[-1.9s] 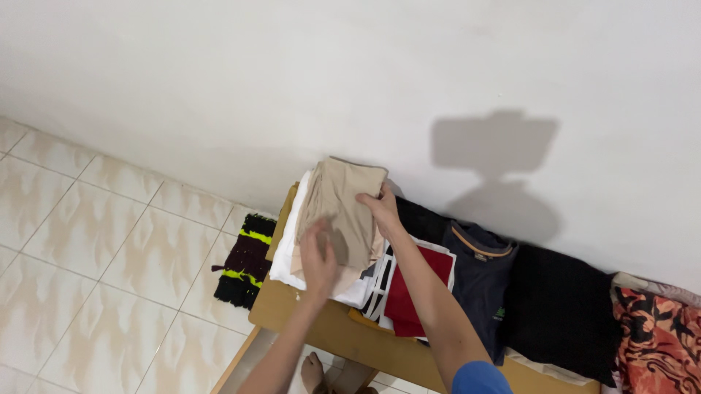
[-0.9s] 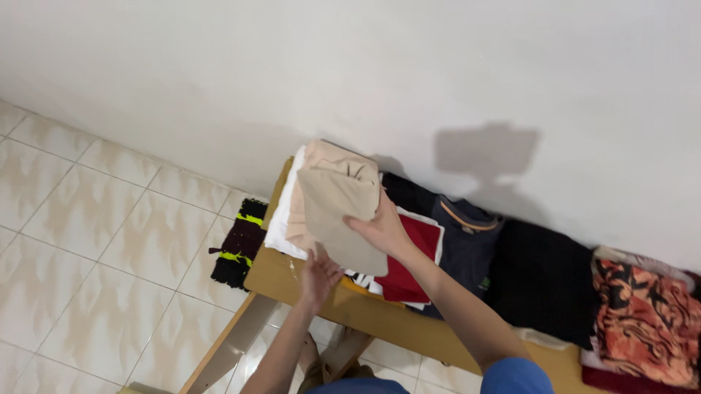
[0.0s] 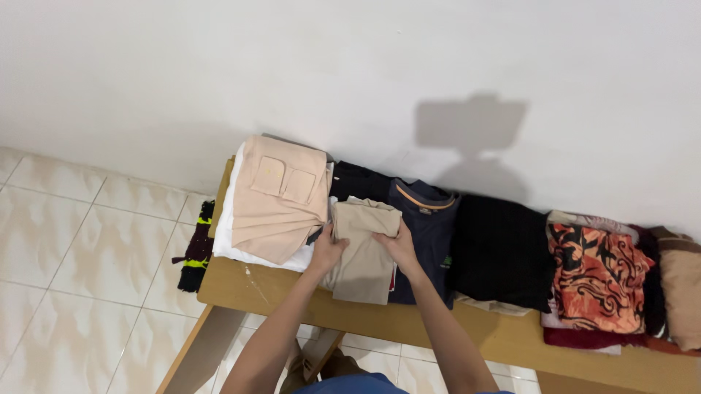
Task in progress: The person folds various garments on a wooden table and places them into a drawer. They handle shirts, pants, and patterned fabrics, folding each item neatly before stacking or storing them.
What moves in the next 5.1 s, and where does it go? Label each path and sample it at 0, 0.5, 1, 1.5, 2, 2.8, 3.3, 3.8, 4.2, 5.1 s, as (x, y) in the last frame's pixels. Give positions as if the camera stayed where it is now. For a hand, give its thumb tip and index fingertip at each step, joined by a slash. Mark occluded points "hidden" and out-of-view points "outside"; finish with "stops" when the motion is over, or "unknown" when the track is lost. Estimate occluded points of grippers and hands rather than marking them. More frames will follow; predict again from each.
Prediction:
small wooden cabinet door with handle: (321, 352) (321, 352) (329, 341) (324, 344) (356, 348) hidden hidden hidden hidden hidden
left hand: (347, 241)/(337, 224) (354, 266)/(357, 238) (347, 279)/(350, 246) (346, 283)/(349, 249) (346, 284)/(350, 249) (341, 283)/(348, 251) (346, 278)/(349, 251) (278, 235)/(273, 211) (254, 220)/(243, 205) (277, 214)/(258, 201)
right hand: (374, 233)/(381, 216) (345, 317)/(350, 309) (302, 358)/(313, 340) (313, 353)/(330, 339) (340, 351)/(361, 344) (358, 350)/(363, 348) (358, 347)/(362, 354) (321, 228)/(319, 218) (286, 205)/(287, 180) (286, 190)/(300, 177)

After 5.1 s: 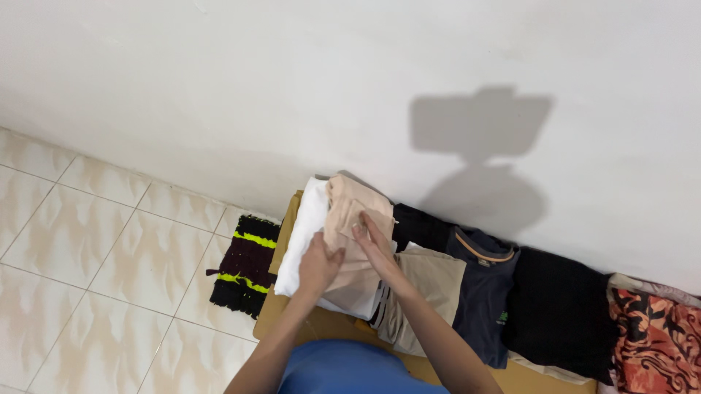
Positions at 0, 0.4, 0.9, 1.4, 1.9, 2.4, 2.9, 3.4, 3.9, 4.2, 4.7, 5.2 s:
peach garment with pockets: (355, 241) (372, 210) (369, 224) (356, 241) (359, 242) (375, 261) (427, 317) (419, 287) (433, 294) (409, 330) stops
folded dark grey garment: hidden hidden (385, 222) (385, 222) (385, 222) (385, 222) (385, 222) (385, 222) (373, 250) (359, 242) (366, 244) (402, 265)
left hand: (343, 251)/(322, 234) (382, 272)/(368, 241) (354, 224)/(344, 210) (347, 208)/(327, 203) (361, 213)/(344, 191) (362, 235)/(357, 221) (429, 288)/(425, 275) (424, 254)/(400, 244) (349, 238)/(321, 221) (343, 234)/(317, 220) (354, 237)/(344, 223) (357, 249)/(365, 236)
right hand: (355, 229)/(365, 213) (369, 227)/(378, 202) (379, 219)/(373, 212) (382, 209)/(397, 201) (376, 214)/(387, 204) (432, 268)/(441, 228) (478, 324)/(471, 311) (462, 282)/(462, 271) (482, 287)/(495, 280) (439, 270)/(450, 260) (394, 253)/(406, 235) (421, 261)/(420, 240)

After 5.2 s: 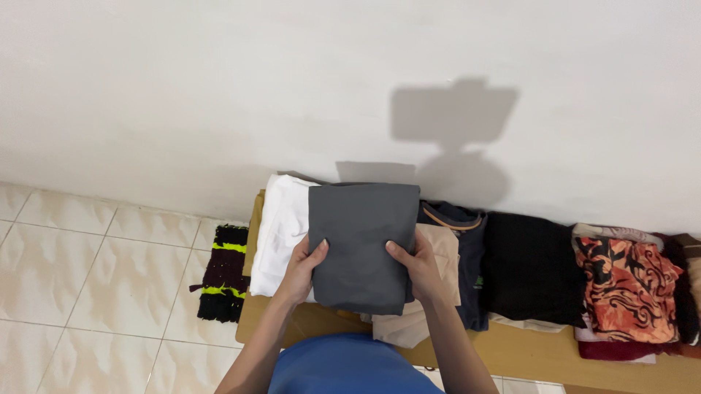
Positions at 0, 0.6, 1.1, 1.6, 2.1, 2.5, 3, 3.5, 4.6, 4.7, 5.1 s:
folded dark grey garment: (363, 247) (418, 256) (423, 259) stops
folded white clothes: (285, 232) (285, 232) (285, 232) (285, 232) (285, 232) (296, 227) (293, 228) (289, 233) (300, 227) stops
left hand: (326, 241)/(335, 228) (389, 249)/(385, 230) (398, 256)/(381, 227) (310, 247)/(287, 228) (296, 283)/(300, 252) (291, 256)/(287, 253) (299, 250)/(287, 238) (320, 228)/(307, 226) (290, 236)/(267, 234) (298, 240)/(276, 235) (286, 236)/(261, 230)
right hand: (388, 243)/(388, 223) (436, 246)/(437, 230) (437, 254)/(446, 243) (433, 249)/(444, 238) (313, 274)/(313, 233) (325, 235)/(335, 223) (325, 261)/(331, 239) (333, 228)/(351, 225) (326, 245)/(349, 226) (327, 244)/(352, 224) (324, 251)/(353, 227)

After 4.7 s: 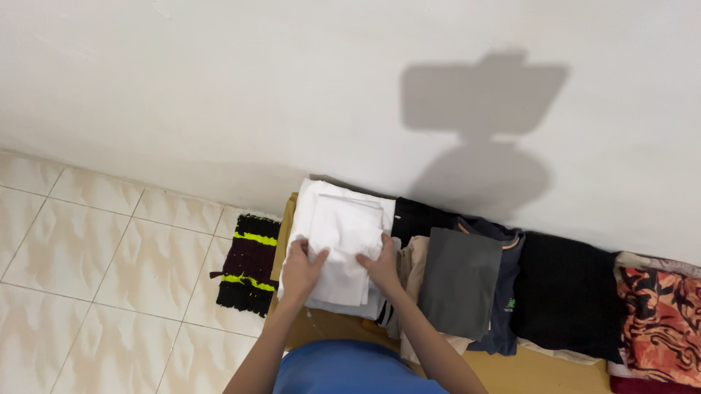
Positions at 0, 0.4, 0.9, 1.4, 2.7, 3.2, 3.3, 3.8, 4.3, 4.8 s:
folded white clothes: (341, 245) (342, 247) (342, 251) (340, 253) (384, 293) (403, 329) (405, 332) (377, 387) outside outside
left hand: (328, 249)/(305, 242) (315, 243)/(289, 234) (310, 227)/(323, 239) (312, 231)/(331, 236) (362, 294)/(324, 279) (374, 329)/(337, 318) (377, 331)/(336, 317) (347, 385)/(314, 367) outside outside
right hand: (357, 254)/(382, 233) (353, 261)/(383, 237) (355, 261)/(381, 236) (351, 257)/(378, 239) (416, 288)/(422, 265) (435, 316)/(440, 284) (436, 319)/(442, 286) (419, 372)/(429, 330) outside outside

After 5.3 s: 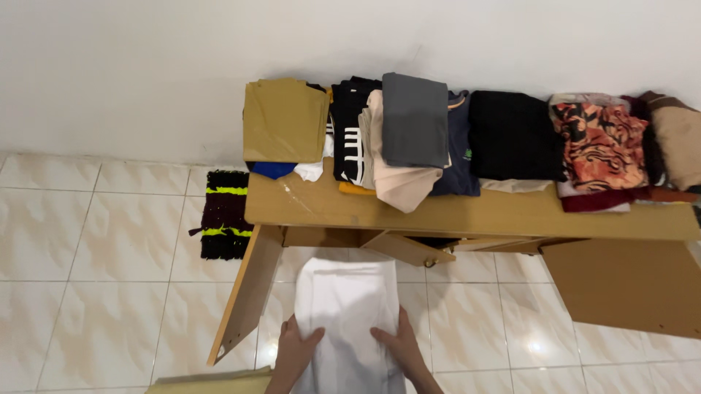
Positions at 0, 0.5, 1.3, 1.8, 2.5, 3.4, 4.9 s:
folded white clothes: (348, 325) (338, 253) (340, 204) (345, 201) (339, 200) (342, 204) hidden
left hand: (322, 330)/(300, 311) (319, 245)/(300, 229) (330, 172)/(325, 161) (334, 181)/(331, 176) (331, 181)/(326, 173) (329, 184)/(325, 178) (393, 271)/(395, 250)
right hand: (373, 331)/(391, 302) (357, 246)/(376, 224) (359, 178)/(374, 166) (348, 182)/(359, 170) (356, 162)/(365, 152) (338, 188)/(345, 180) (387, 161)/(408, 133)

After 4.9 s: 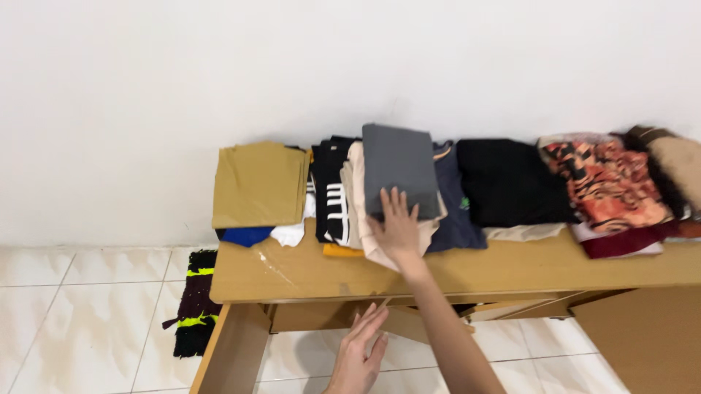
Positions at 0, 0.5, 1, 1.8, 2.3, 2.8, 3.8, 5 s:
peach garment with pockets: (378, 235) (378, 235) (378, 235) (378, 235) (378, 235) (378, 235) (401, 201) (364, 209)
folded dark grey garment: (400, 171) (400, 171) (400, 171) (402, 185) (399, 195) (439, 226) (478, 232) (427, 243)
left hand: (384, 336)/(385, 311) (402, 358)/(402, 334) (383, 292)/(386, 279) (375, 188)/(377, 192) (390, 187)/(387, 185) (431, 200)/(425, 196) (396, 179)/(365, 184) (374, 213)/(364, 201)
right hand: (368, 217)/(386, 188) (383, 226)/(381, 201) (383, 227)/(384, 202) (411, 202)/(397, 185) (417, 213)/(404, 191) (467, 198)/(448, 208) (503, 202)/(490, 205) (449, 223)/(436, 211)

